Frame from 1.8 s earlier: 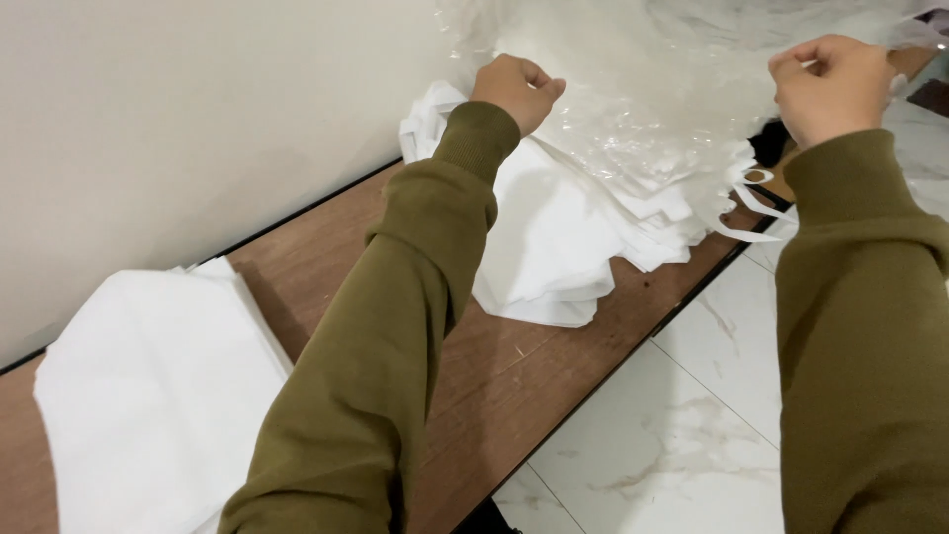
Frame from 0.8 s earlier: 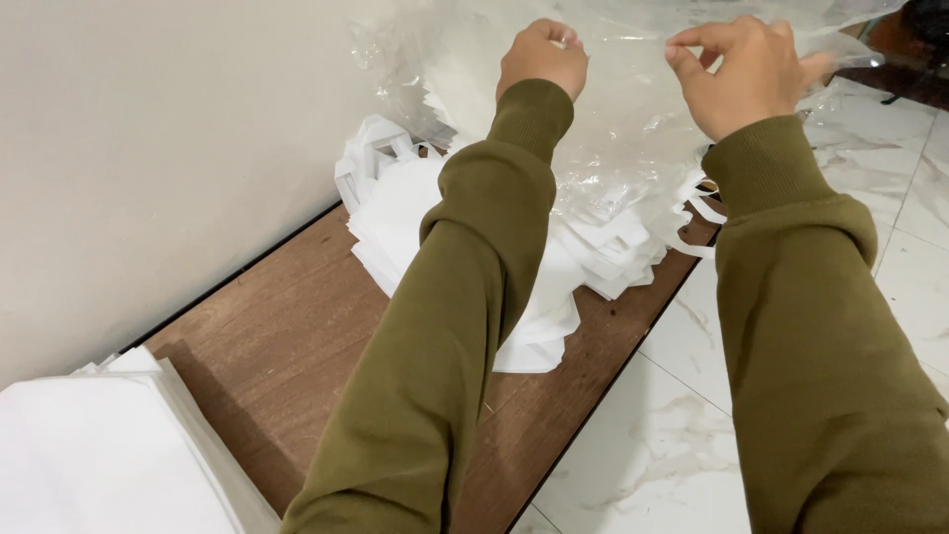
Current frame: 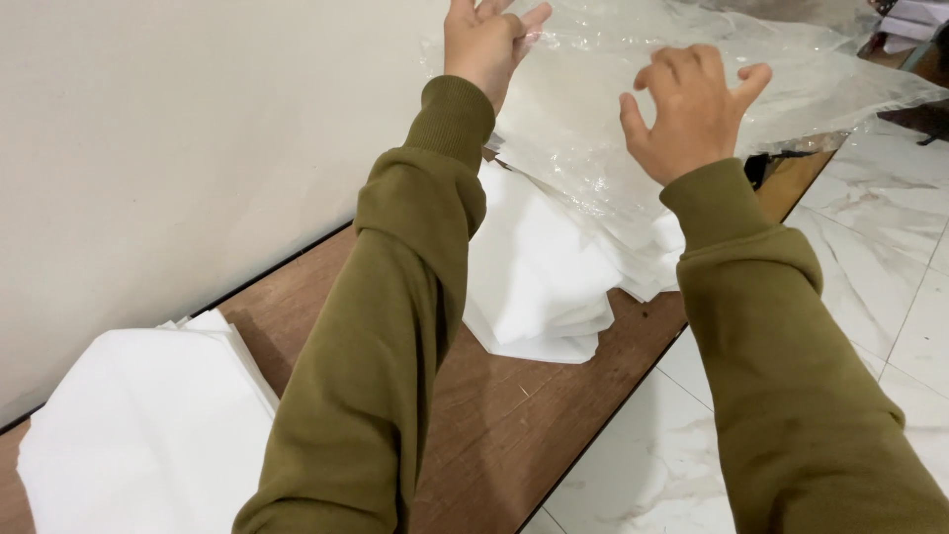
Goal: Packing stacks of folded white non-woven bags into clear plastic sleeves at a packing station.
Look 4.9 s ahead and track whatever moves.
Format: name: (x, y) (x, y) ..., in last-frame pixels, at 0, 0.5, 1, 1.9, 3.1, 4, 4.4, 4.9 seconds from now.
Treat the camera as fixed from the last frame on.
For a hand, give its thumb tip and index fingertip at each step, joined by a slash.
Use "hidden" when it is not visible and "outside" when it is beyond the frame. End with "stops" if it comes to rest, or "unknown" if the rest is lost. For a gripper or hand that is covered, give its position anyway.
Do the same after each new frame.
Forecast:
clear plastic sleeve: (638, 96) (552, 90) (501, 212) (476, 349) (483, 338) (454, 350) (430, 338) (248, 249)
left hand: (514, 38)/outside (403, 47)/outside (372, 235)/(321, 178) (429, 355)/(405, 320) (504, 202)/(510, 196) (452, 217)/(462, 223) (404, 199)/(418, 199) (185, 136)/(208, 133)
right hand: (631, 95)/(647, 83) (626, 136)/(640, 100) (619, 139)/(631, 153) (547, 129)/(553, 130) (529, 137)/(526, 150) (597, 44)/(627, 50) (531, 28)/(580, 48) (368, 204)/(413, 97)

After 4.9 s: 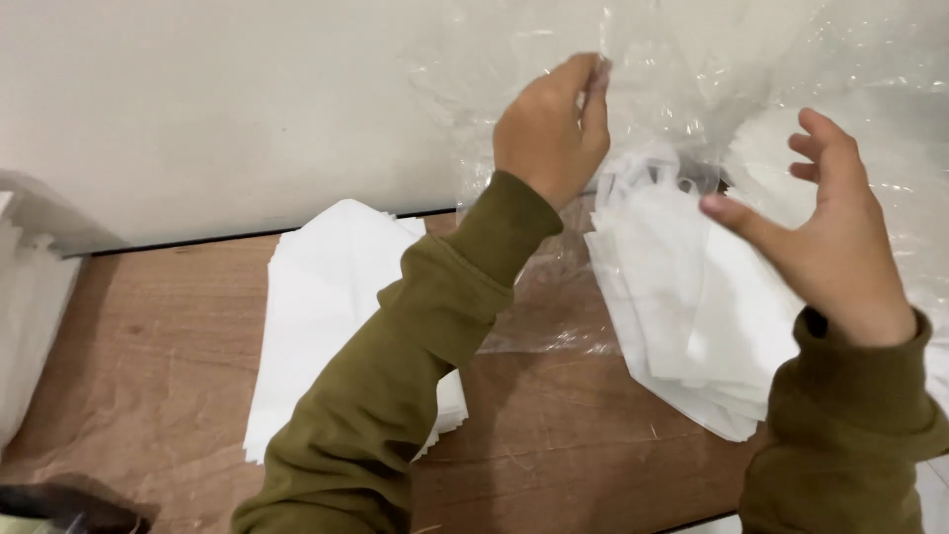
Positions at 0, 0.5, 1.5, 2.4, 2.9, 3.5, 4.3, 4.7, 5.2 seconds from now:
clear plastic sleeve: (571, 185) (415, 137) (282, 268) (293, 286) (276, 290) (298, 289) (270, 298) (283, 297) (271, 300)
left hand: (597, 77)/(602, 80) (208, 177)/(228, 161) (267, 386)/(247, 371) (278, 418)/(259, 409) (262, 424)/(249, 428) (307, 426)/(302, 408) (266, 428)/(278, 419) (279, 428)/(288, 441) (295, 434)/(289, 418)
right hand: (722, 191)/(810, 112) (389, 325)/(449, 230) (396, 356)/(378, 342) (376, 382)/(388, 348) (321, 413)/(345, 389) (319, 419)/(327, 409) (318, 436)/(312, 433) (323, 442)/(322, 440) (328, 423)/(308, 428)

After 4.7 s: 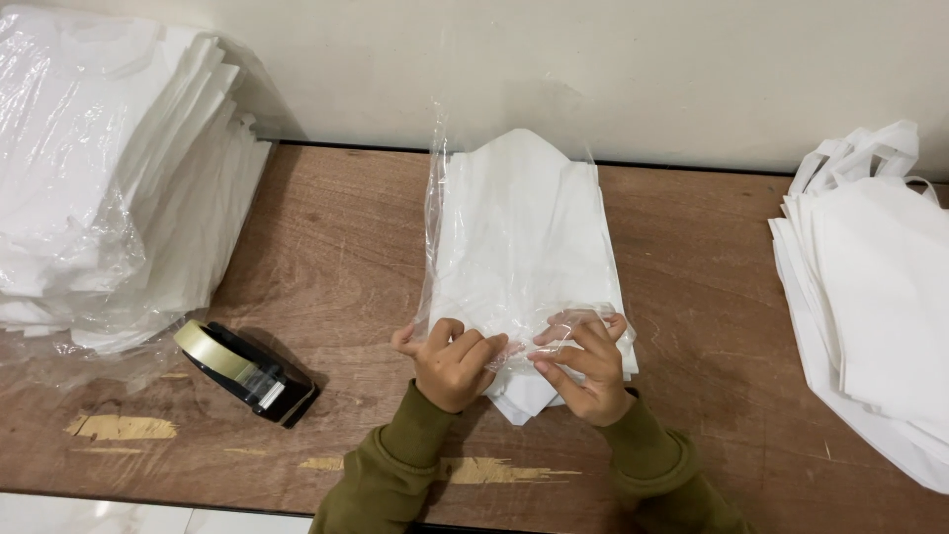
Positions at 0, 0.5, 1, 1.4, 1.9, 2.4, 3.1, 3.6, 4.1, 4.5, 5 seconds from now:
clear plastic sleeve: (516, 208) (503, 208) (502, 205) (512, 207) (523, 217) (526, 229) (529, 234) (524, 229) (545, 231) stops
left hand: (487, 337)/(489, 353) (498, 348)/(495, 331) (496, 325)/(487, 322) (517, 322)/(497, 342) (530, 330)/(519, 339) (511, 338)/(505, 337) (506, 334)/(505, 338) (514, 353)/(514, 353) (511, 349)/(510, 351) (517, 340)/(508, 334) (525, 341)/(521, 342)
right hand: (535, 362)/(531, 360) (539, 345)/(521, 344) (551, 336)/(522, 324) (545, 348)/(516, 342) (550, 334)/(532, 328) (537, 352)/(525, 357) (540, 350)/(522, 348) (541, 345)/(535, 356) (562, 333)/(556, 346) (542, 331)/(540, 344) (566, 339)/(558, 352)

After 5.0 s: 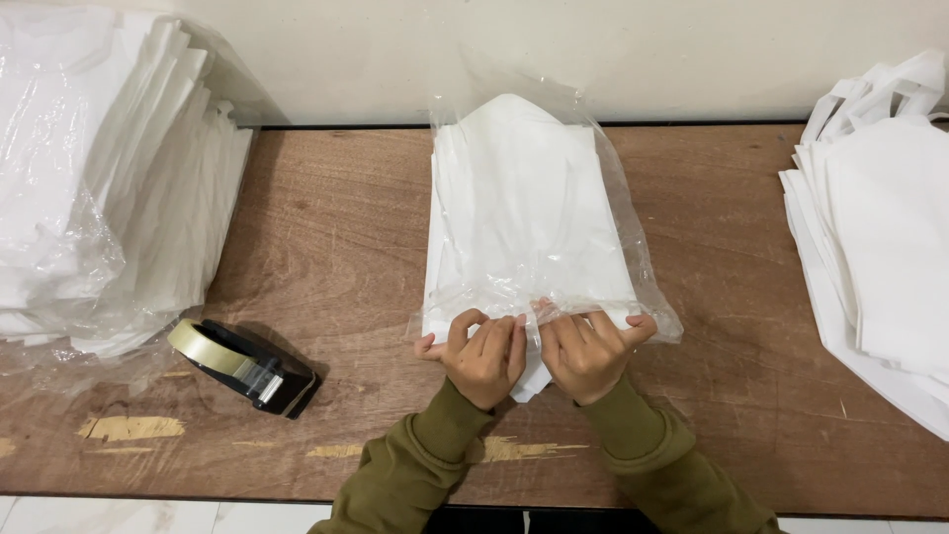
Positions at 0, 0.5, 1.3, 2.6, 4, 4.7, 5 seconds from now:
clear plastic sleeve: (537, 208) (539, 202) (543, 204) (529, 201) (557, 222) (549, 199) (516, 190)
left hand: (518, 321)/(515, 323) (525, 326)/(520, 335) (503, 318)/(497, 322) (479, 317)/(479, 334) (479, 355)/(478, 333) (472, 323)/(483, 333) (458, 303)/(450, 270)
right hand: (562, 316)/(555, 330) (571, 309)/(566, 327) (562, 301)/(557, 306) (556, 328)/(540, 324) (581, 317)/(588, 309) (588, 271)/(574, 243) (574, 300)/(603, 225)

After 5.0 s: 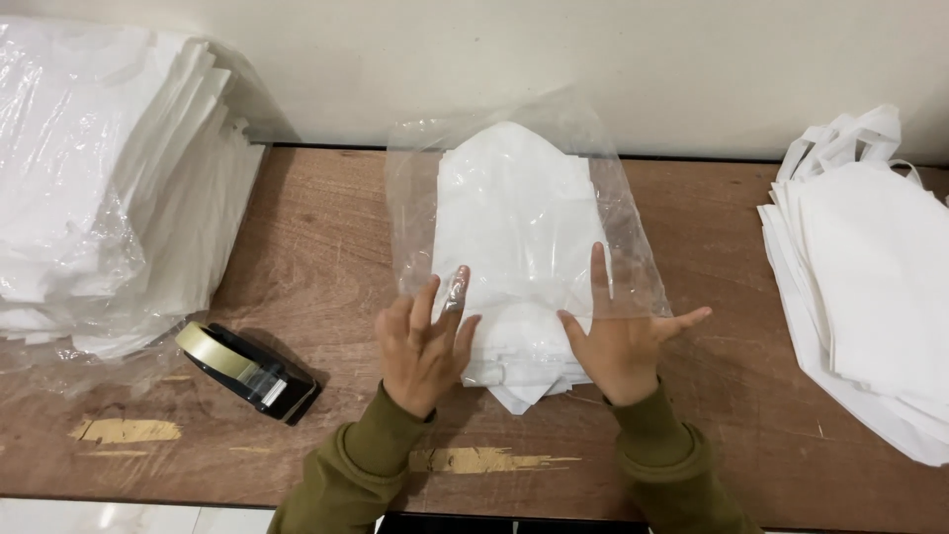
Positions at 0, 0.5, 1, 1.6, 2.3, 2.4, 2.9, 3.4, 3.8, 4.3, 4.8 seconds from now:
clear plastic sleeve: (522, 208) (499, 201) (325, 188) (322, 227) (333, 178) (338, 180) (362, 199) (496, 201) (505, 197) (474, 199) (419, 179)
thick stack of folded white bags: (519, 261) (519, 261) (519, 261) (519, 261) (527, 263) (526, 265) (540, 269) (681, 284) (697, 287) (666, 285) (670, 295)
left hand: (465, 310)/(460, 278) (368, 267)/(405, 237) (235, 210)/(144, 144) (311, 337)/(276, 320) (453, 278)/(381, 268) (464, 281)/(394, 267) (502, 288)/(438, 267) (629, 297)/(572, 269) (640, 297)/(580, 269) (612, 302)/(553, 274) (427, 244)/(417, 226)
right hand: (572, 312)/(600, 242) (565, 261)/(571, 220) (417, 237)/(432, 90) (424, 294)/(422, 260) (582, 278)/(601, 271) (577, 287)/(589, 284) (598, 262)/(596, 272) (736, 283)/(741, 298) (743, 288)/(762, 306) (707, 282)/(723, 299) (711, 288)/(752, 297)

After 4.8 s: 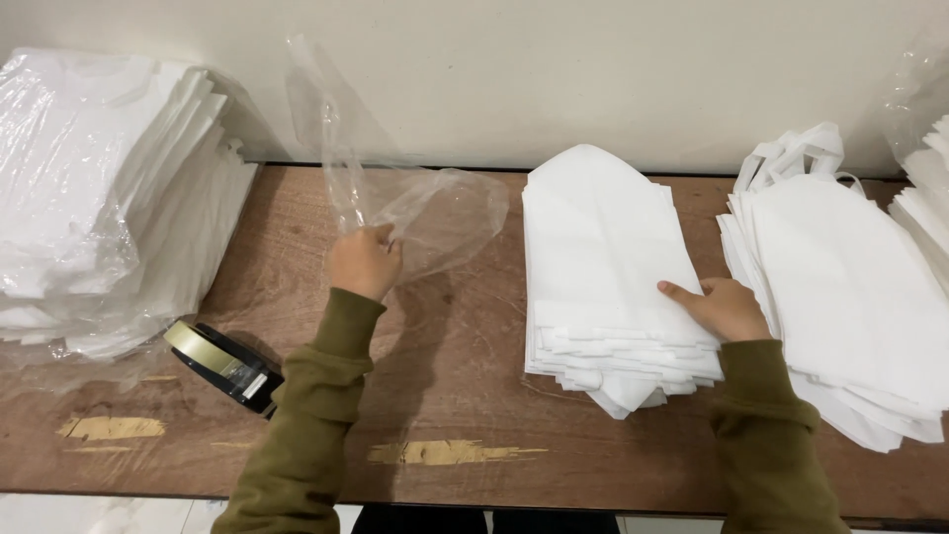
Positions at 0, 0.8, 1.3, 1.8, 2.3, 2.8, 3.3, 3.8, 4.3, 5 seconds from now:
clear plastic sleeve: (393, 185) (372, 220) (373, 225) (348, 220) (345, 222) (325, 216) (334, 217) (328, 230) (357, 227) (360, 243)
thick stack of folded white bags: (608, 279) (573, 266) stops
small bunch of white bags with handles: hidden (617, 253) (634, 261) (556, 367) (525, 378) (468, 341) (432, 347) (394, 337) (394, 337) (395, 321)
left hand: (400, 244)/(392, 229) (399, 278)/(385, 260) (396, 292)/(388, 259) (386, 292)/(376, 254) (355, 291)/(339, 261) (350, 308)/(363, 268) (344, 308)/(352, 273) (353, 326)/(338, 279) (348, 314)/(340, 274) (332, 314)/(351, 288)
right hand: (655, 279)/(697, 290) (680, 281)/(705, 283) (719, 296)/(735, 269) (650, 343)/(631, 321) (606, 336)/(591, 314) (541, 311)/(539, 293) (497, 327)/(516, 318) (449, 296)/(445, 283) (485, 273)/(491, 275) (477, 384)/(433, 373)

